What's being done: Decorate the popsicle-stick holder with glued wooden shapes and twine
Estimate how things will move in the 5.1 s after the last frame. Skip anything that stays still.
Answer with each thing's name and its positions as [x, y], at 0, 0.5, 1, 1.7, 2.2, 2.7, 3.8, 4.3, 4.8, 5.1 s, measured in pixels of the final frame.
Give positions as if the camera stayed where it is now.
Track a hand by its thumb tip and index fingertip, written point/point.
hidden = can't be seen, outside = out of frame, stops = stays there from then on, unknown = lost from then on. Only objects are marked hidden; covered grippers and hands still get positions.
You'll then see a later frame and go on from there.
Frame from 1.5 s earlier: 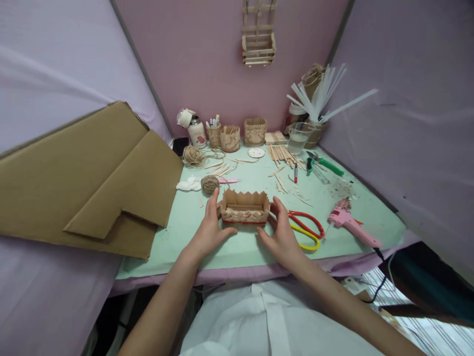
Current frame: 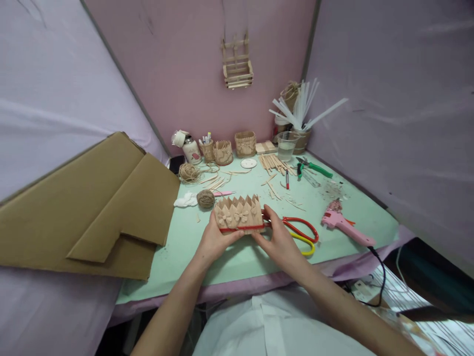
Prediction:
popsicle-stick holder with red stripe: [239, 215] [237, 219] [251, 188] stops
small brown twine ball: [205, 200] [205, 200] [205, 200] [205, 200] [207, 197] [196, 186] [193, 181] stops
length of jute twine: hidden hidden hidden hidden hidden hidden [237, 228] [237, 229] [258, 221] [246, 240]
left hand: [244, 232]/[225, 203] [242, 242]/[220, 205] [249, 209]/[235, 172] [230, 194]/[228, 178] [213, 205]/[210, 185] [199, 191]/[196, 182] [228, 184]/[229, 189] [230, 204]/[231, 204] [226, 225]/[229, 228] [242, 194]/[247, 209]
right hand: [254, 231]/[262, 204] [253, 235]/[257, 207] [263, 202]/[264, 177] [274, 196]/[273, 180] [240, 164]/[235, 165] [233, 165]/[232, 166] [236, 216]/[239, 221] [237, 213]/[244, 217] [266, 199]/[269, 202] [251, 216]/[254, 220]

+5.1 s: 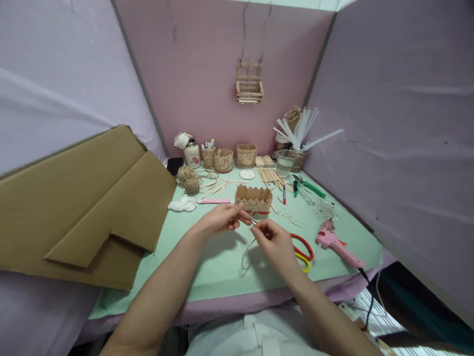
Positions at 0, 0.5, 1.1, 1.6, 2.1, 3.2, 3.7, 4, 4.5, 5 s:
popsicle-stick holder with red stripe: [254, 201] [254, 201] [254, 201] [254, 201] [257, 200] [250, 217] [249, 221] [250, 222] [248, 222] [245, 220]
length of jute twine: [247, 252] [247, 263] [250, 262] [251, 265] [249, 261] [256, 263] [252, 265] stops
left hand: [247, 204]/[248, 219] [252, 222]/[253, 224] [261, 234]/[266, 237] [259, 239]/[269, 245] [254, 204]/[258, 195] [262, 209]/[256, 206] [260, 211]/[260, 208] [257, 211]/[257, 209] [255, 208]/[253, 209] [250, 206]/[244, 207]
right hand: [254, 227]/[256, 232] [271, 236]/[270, 238] [271, 222]/[266, 232] [269, 221]/[269, 223] [272, 221]/[271, 221] [269, 213]/[264, 212] [262, 214]/[260, 215] [263, 215]/[261, 214] [267, 218]/[266, 214] [330, 244]/[337, 238]

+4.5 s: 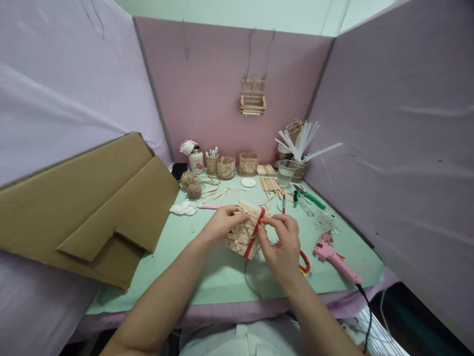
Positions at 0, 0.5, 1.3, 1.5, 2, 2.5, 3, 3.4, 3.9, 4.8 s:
pink hot glue gun: [333, 257] [329, 253] [311, 234] [285, 240] [284, 240] [282, 239] [281, 241] [281, 240] [281, 241] [313, 231]
left hand: [252, 215]/[250, 216] [247, 213]/[242, 214] [252, 222]/[251, 217] stops
right hand: [263, 226]/[262, 222] [328, 257]/[336, 251] [312, 245]/[301, 241] [289, 252]/[279, 248] [286, 251]/[276, 243] [285, 251]/[275, 245] [284, 252]/[275, 249] [283, 252]/[277, 257] [284, 252]/[278, 257] [314, 239]/[303, 241]

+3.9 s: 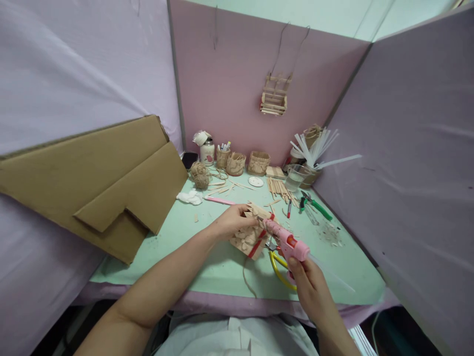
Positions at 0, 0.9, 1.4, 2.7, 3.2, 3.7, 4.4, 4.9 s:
length of jute twine: [244, 270] [245, 268] [248, 265] [249, 267] [259, 268] [255, 269] stops
pink hot glue gun: [287, 242] [322, 238] [333, 239] [338, 259] stops
left hand: [261, 224]/[263, 220] [261, 221]/[260, 217] [261, 217]/[253, 216] [260, 217]/[251, 214] [262, 220]/[260, 213] [263, 216]/[262, 215] [265, 216]/[265, 216] [262, 209]/[261, 216]
right hand: [289, 254]/[281, 258] [321, 247]/[308, 247] [329, 241]/[326, 242] [280, 223]/[275, 227] [277, 216]/[273, 214] [266, 219]/[264, 223] stops

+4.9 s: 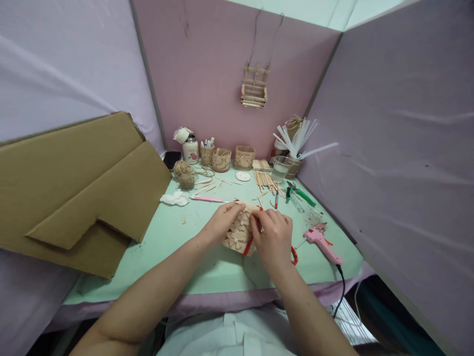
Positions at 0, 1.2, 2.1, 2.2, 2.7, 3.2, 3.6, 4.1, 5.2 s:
popsicle-stick holder with red stripe: [241, 228] [240, 229] [242, 228] [242, 228] [243, 227] [243, 227] [243, 227] [246, 225] [248, 216]
left hand: [248, 204]/[248, 211] [252, 213]/[252, 211] [248, 213]/[246, 207] [248, 213]/[246, 206] [248, 211]/[246, 206] [245, 209]/[245, 205] [248, 211]/[245, 205] [253, 214]/[247, 203] [253, 221]/[247, 200]
right hand: [254, 215]/[252, 216] [252, 220]/[247, 216] [255, 224]/[251, 221] [256, 224]/[253, 221] [257, 223]/[254, 220] [257, 227]/[254, 223] [258, 228]/[255, 224] [261, 229]/[259, 224] [258, 226]/[253, 219]

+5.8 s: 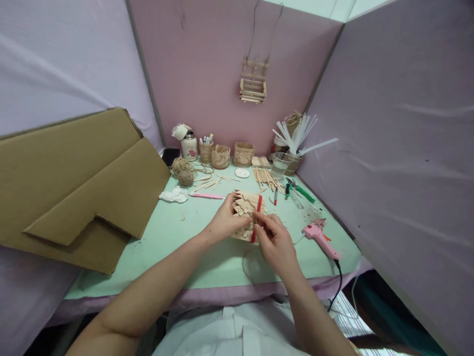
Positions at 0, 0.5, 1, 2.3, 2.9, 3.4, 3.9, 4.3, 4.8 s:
popsicle-stick holder with red stripe: [247, 217] [245, 212] [245, 212] [243, 212] [245, 214] [246, 215] [246, 217] [244, 217] [234, 211]
thin wooden sliver: hidden hidden hidden [251, 218] [258, 207] [254, 212] [255, 212] [276, 216] [281, 224]
left hand: [252, 219]/[245, 198] [251, 216]/[241, 192] [251, 213]/[240, 194] [250, 215]/[238, 193] [253, 217]/[240, 192] [254, 220]/[244, 195] [252, 220]/[243, 197] [251, 219]/[242, 196] [242, 212]/[235, 192]
right hand: [258, 224]/[252, 212] [260, 220]/[256, 220] [256, 219]/[251, 219] [263, 231]/[253, 214] [262, 225]/[258, 208] [259, 227]/[255, 210] [266, 229]/[258, 209] [284, 223]/[277, 216] [288, 230]/[285, 232]

